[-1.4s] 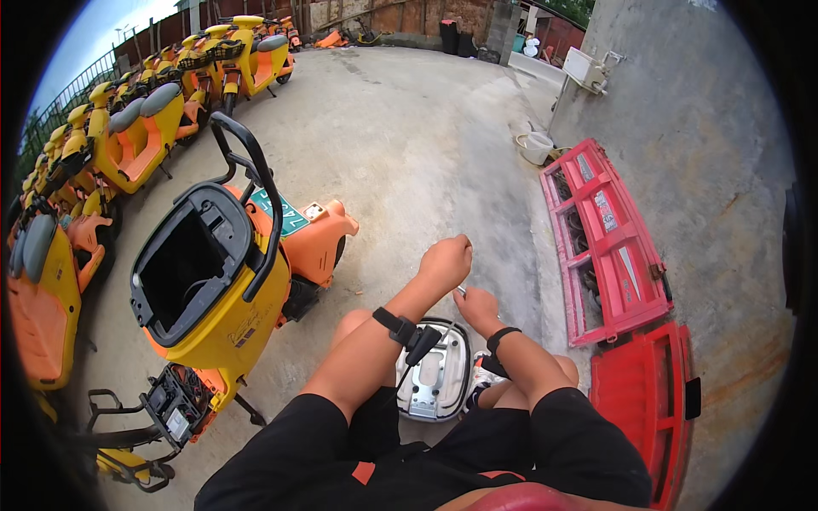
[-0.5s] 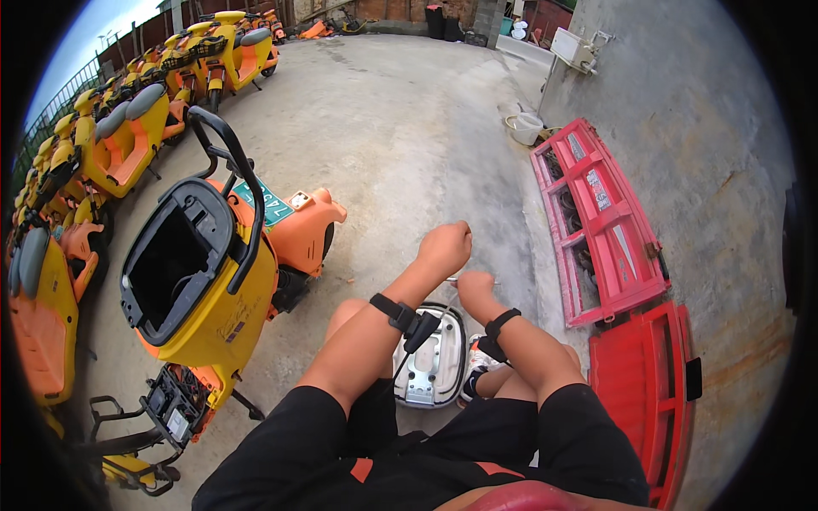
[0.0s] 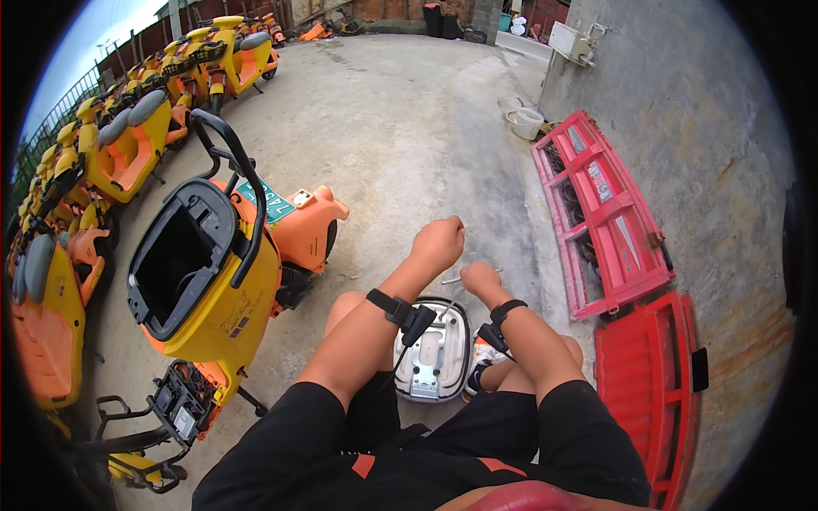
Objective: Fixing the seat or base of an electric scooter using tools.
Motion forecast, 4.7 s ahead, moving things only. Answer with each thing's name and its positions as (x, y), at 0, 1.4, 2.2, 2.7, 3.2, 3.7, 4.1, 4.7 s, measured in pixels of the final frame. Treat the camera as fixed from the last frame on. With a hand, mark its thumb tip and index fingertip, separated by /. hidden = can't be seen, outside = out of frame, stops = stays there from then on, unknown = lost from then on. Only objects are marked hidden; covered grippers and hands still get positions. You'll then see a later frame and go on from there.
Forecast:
metal T-handle socket wrench: (458, 281) (446, 294) (460, 285) (457, 287) (453, 282) (454, 292) stops
right hand: (463, 268)/(472, 276) (450, 289)/(445, 291) (461, 269)/(467, 269) (455, 281)/(461, 279) (464, 282)/(453, 265) (458, 271)/(461, 262) (460, 286)/(452, 287) (461, 287)/(453, 280)

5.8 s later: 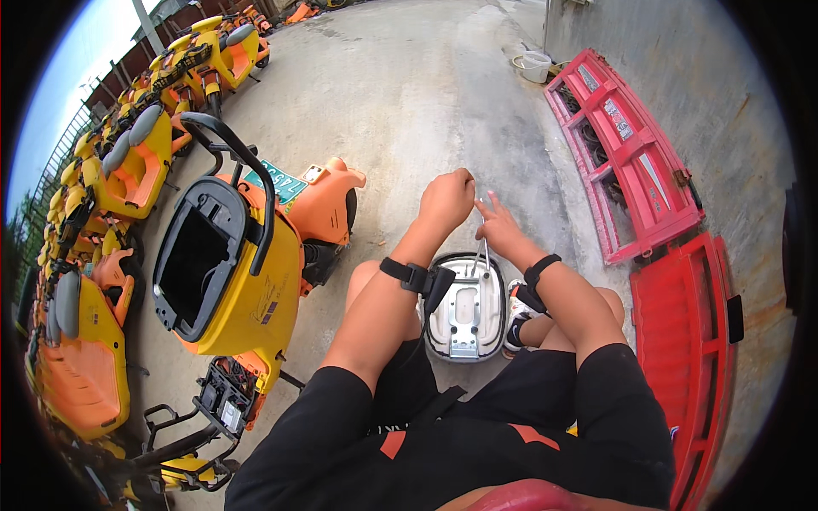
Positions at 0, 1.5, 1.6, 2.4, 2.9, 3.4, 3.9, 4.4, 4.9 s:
right hand: (488, 236)/(479, 235) (488, 229)/(480, 218) (492, 224)/(493, 205) (486, 229)/(477, 221) (493, 235)/(485, 236) (487, 225)/(480, 213) (495, 233)/(482, 233) (484, 228)/(474, 220) (498, 222)/(489, 219)

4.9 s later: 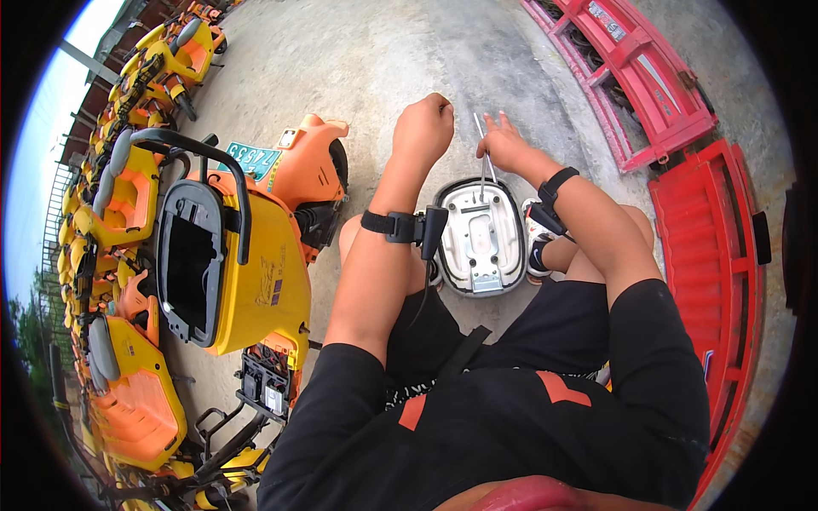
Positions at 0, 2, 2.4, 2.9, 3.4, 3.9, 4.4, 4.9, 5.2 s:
metal T-handle socket wrench: (486, 158) (488, 165) (486, 162) (484, 167) (489, 165) (504, 164) (530, 134) (517, 81) (528, 72)
left hand: (448, 108)/(446, 110) (445, 108)/(441, 110) (445, 109)/(440, 110) (444, 110)/(442, 111) (440, 110)/(438, 107) (428, 121)/(430, 114) (453, 186)/(442, 185) (472, 201)/(473, 192) (473, 202)/(470, 196)
right hand: (496, 142)/(485, 140) (491, 150)/(485, 145) (496, 152)/(485, 153) (485, 157)/(474, 154) (493, 158)/(493, 159) (505, 154)/(520, 160) (512, 112)/(524, 119) (539, 119)/(530, 120) (548, 111)/(538, 112)

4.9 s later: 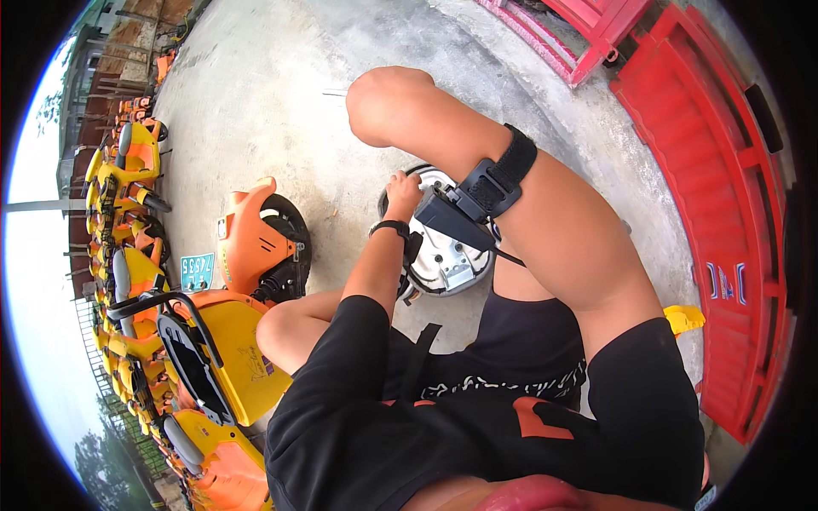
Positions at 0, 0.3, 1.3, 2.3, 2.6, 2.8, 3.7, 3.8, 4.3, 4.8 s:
metal T-handle socket wrench: (337, 93) (345, 74) (362, 79) stops
right hand: (385, 119)/(381, 122) (390, 103)/(386, 107) (399, 105)/(403, 105) (397, 102)/(405, 102) (397, 100)/(405, 102) (398, 101)/(405, 101) (404, 102)/(406, 104) stops

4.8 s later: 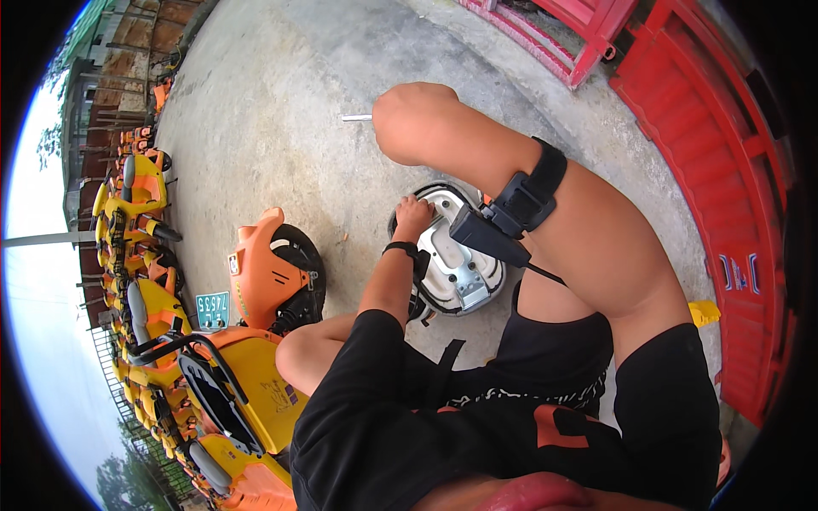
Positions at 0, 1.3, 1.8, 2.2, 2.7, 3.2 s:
metal T-handle socket wrench: (359, 118) (359, 118) (360, 118) (421, 143) (349, 241) (373, 283)
left hand: (434, 212)/(424, 206) (434, 212)/(424, 206) (430, 214)/(422, 211) (357, 167)/(364, 171) (301, 223)/(342, 220) (340, 265)/(361, 279)
right hand: (405, 136)/(406, 137) (407, 136)/(406, 138) (410, 136)/(410, 139) (402, 128)/(406, 128) (326, 222)/(346, 224) (648, 90)/(657, 74)

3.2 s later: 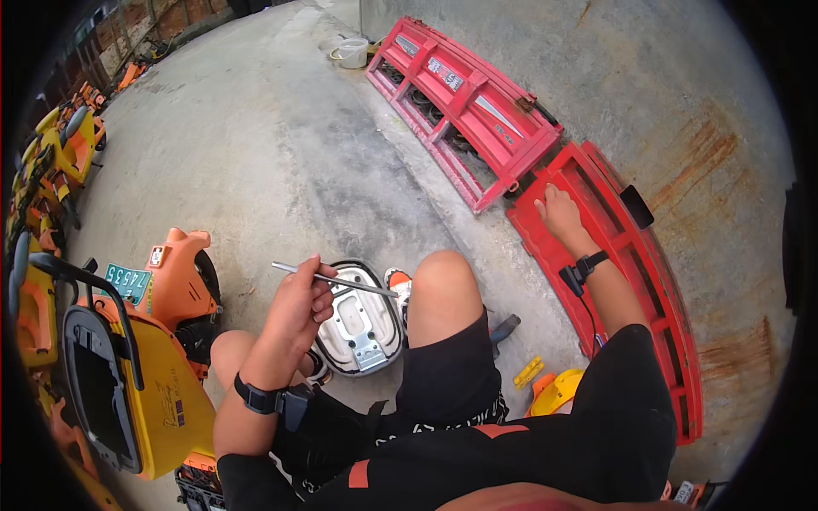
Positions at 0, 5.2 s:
metal T-handle socket wrench: (337, 281) (299, 290)
left hand: (314, 259)/(328, 275) (278, 273)/(288, 284)
right hand: (537, 202)/(546, 193) (446, 405)/(443, 376)

